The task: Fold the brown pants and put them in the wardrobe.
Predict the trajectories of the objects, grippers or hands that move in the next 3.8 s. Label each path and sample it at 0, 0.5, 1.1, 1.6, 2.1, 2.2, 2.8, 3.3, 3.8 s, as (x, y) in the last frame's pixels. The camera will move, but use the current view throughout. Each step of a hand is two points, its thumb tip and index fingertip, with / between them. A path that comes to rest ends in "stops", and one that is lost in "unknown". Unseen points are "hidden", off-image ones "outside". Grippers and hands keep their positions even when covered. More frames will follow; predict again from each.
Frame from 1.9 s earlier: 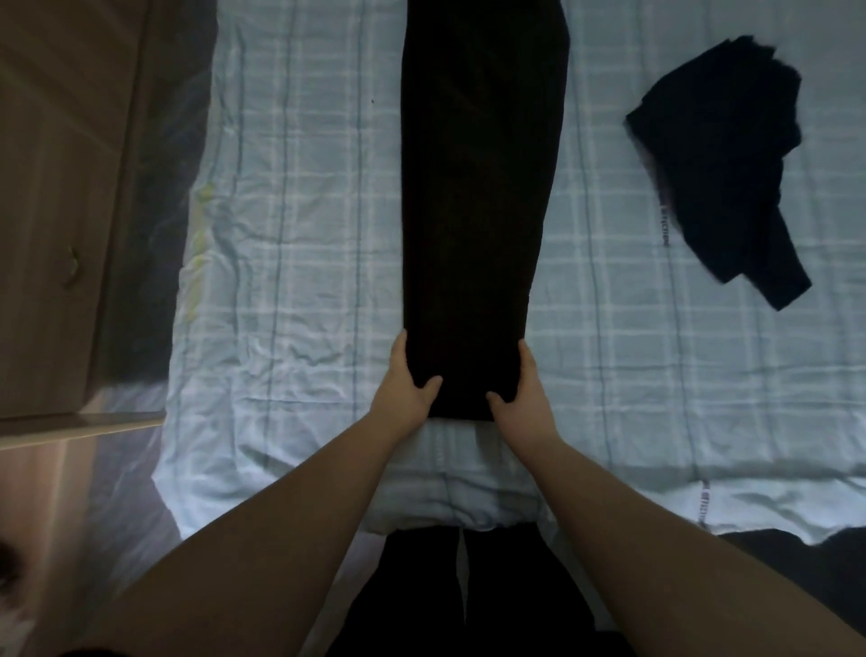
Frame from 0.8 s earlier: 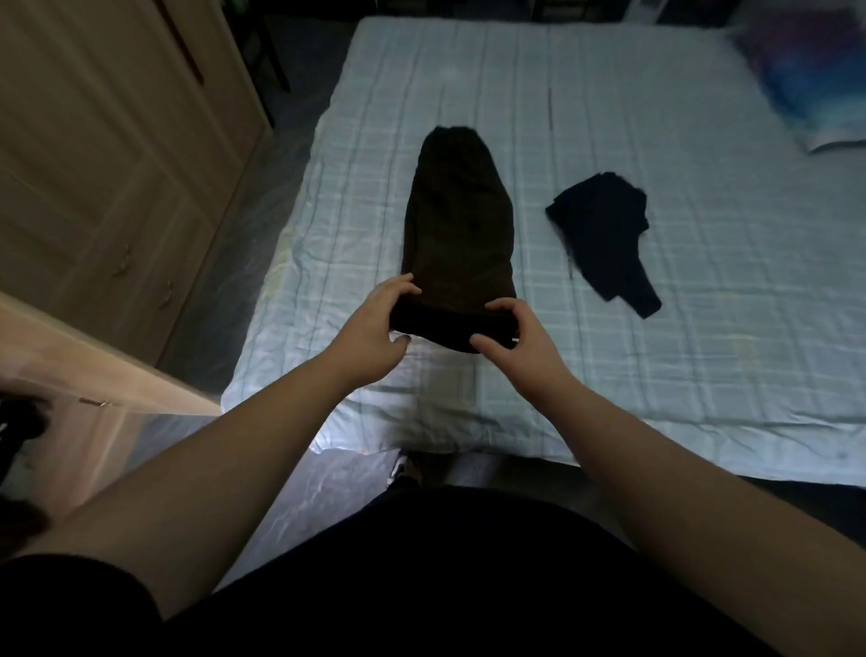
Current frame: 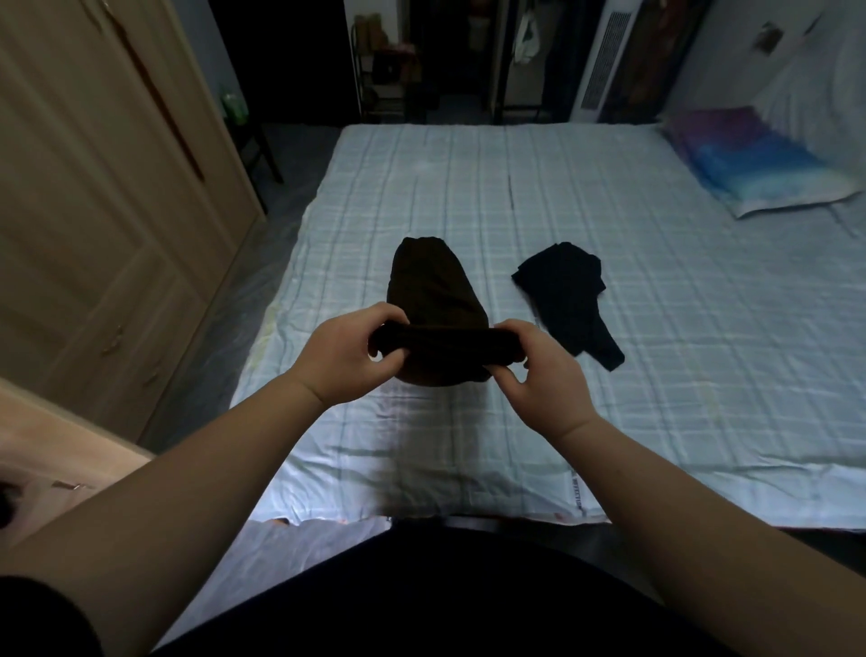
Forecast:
brown pants: (436, 312) (425, 263) (429, 273) (430, 292) (431, 304) stops
left hand: (403, 353)/(407, 328) (399, 231)/(402, 211) (401, 215)/(406, 207) (406, 235)/(401, 225) (420, 249)/(416, 240) (420, 253)/(415, 244) (418, 277)/(411, 265) (423, 312)/(417, 298) (424, 332)/(419, 318)
right hand: (486, 361)/(494, 329) (462, 230)/(463, 220) (445, 212)/(448, 207) (441, 233)/(447, 232) (431, 246)/(435, 235) (430, 250)/(435, 240) (432, 274)/(438, 260) (440, 312)/(446, 299) (451, 337)/(456, 322)

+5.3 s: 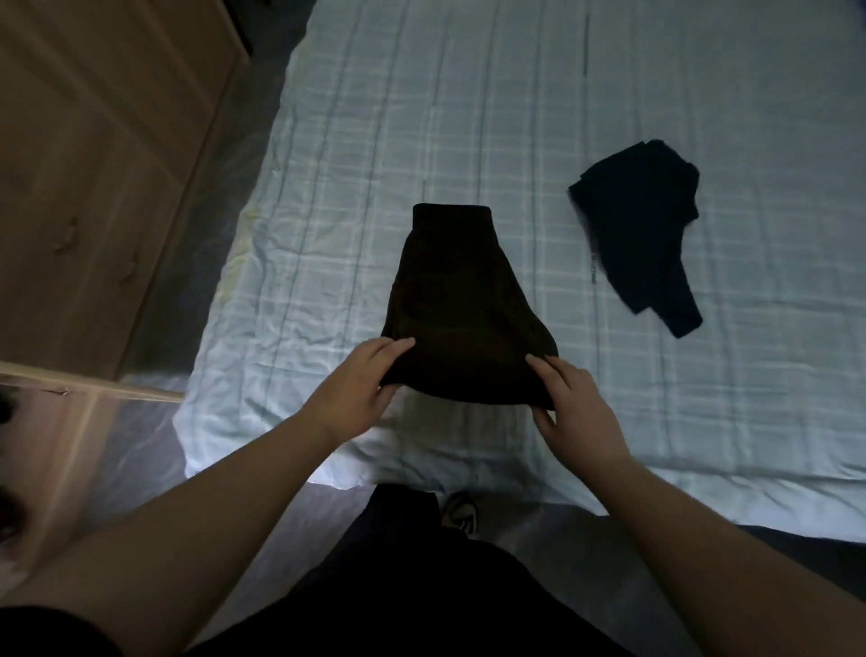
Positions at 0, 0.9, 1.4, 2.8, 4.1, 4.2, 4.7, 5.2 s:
brown pants: (463, 312) (452, 245) (460, 251) (460, 251) (457, 253) (455, 255) (429, 269) outside
left hand: (399, 382)/(409, 337) (409, 186)/(415, 184) (443, 237)/(438, 207) (451, 247)/(446, 216) (432, 241)/(405, 214) (427, 244)/(403, 217) (399, 255)/(370, 224) outside
right hand: (532, 406)/(530, 354) (492, 204)/(501, 181) (474, 224)/(481, 201) (472, 243)/(477, 217) (474, 242)/(510, 218) (471, 246)/(505, 219) (450, 264)/(480, 227) (26, 215)/(38, 68)

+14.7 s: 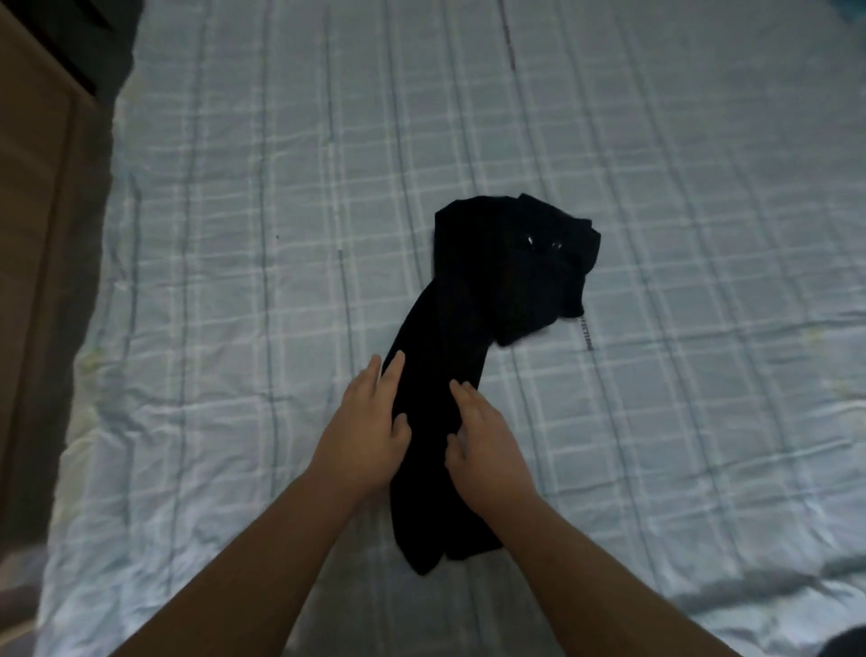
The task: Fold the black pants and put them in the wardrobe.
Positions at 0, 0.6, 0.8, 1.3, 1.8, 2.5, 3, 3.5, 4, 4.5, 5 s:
black pants: (467, 318) (507, 234) (508, 243) (525, 314) (420, 433) (623, 502) hidden hidden hidden hidden hidden
left hand: (402, 410)/(396, 348) (549, 290)/(533, 228) (541, 294)/(528, 255) (491, 316)/(522, 294) (410, 372)/(327, 211) unknown
right hand: (451, 434)/(454, 380) (568, 290)/(592, 237) (561, 290)/(563, 253) (561, 337)/(553, 305) (633, 257)/(585, 205) unknown

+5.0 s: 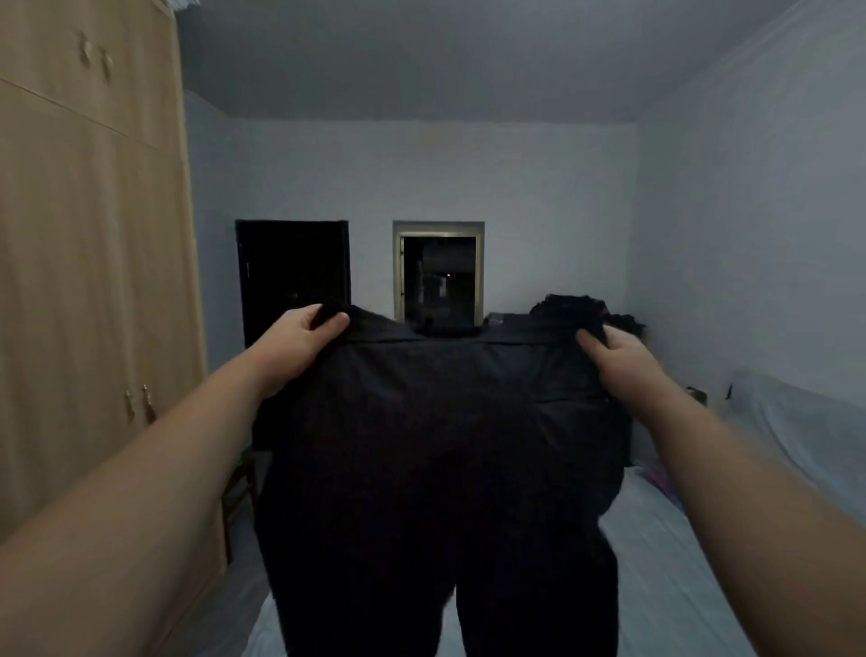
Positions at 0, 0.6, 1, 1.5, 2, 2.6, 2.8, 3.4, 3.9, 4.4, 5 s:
black pants: (447, 488) (452, 472) (456, 476) (453, 499) (434, 514) (452, 497) (444, 524) (433, 433) (432, 505) outside outside
left hand: (345, 306)/(355, 319) (326, 275)/(344, 288) (466, 308)/(478, 318) (438, 313)/(436, 306) (394, 372)/(397, 362) (373, 296)/(382, 289) (384, 351)/(392, 346) (409, 323)/(406, 314) (397, 489)/(396, 469) outside outside
right hand: (575, 329)/(565, 336) (603, 310)/(578, 301) (471, 326)/(463, 312) (546, 334)/(498, 353) (476, 396)/(476, 366) (513, 324)/(498, 301) (496, 369)/(484, 352) (475, 328)/(477, 311) (473, 499)/(471, 476) outside outside

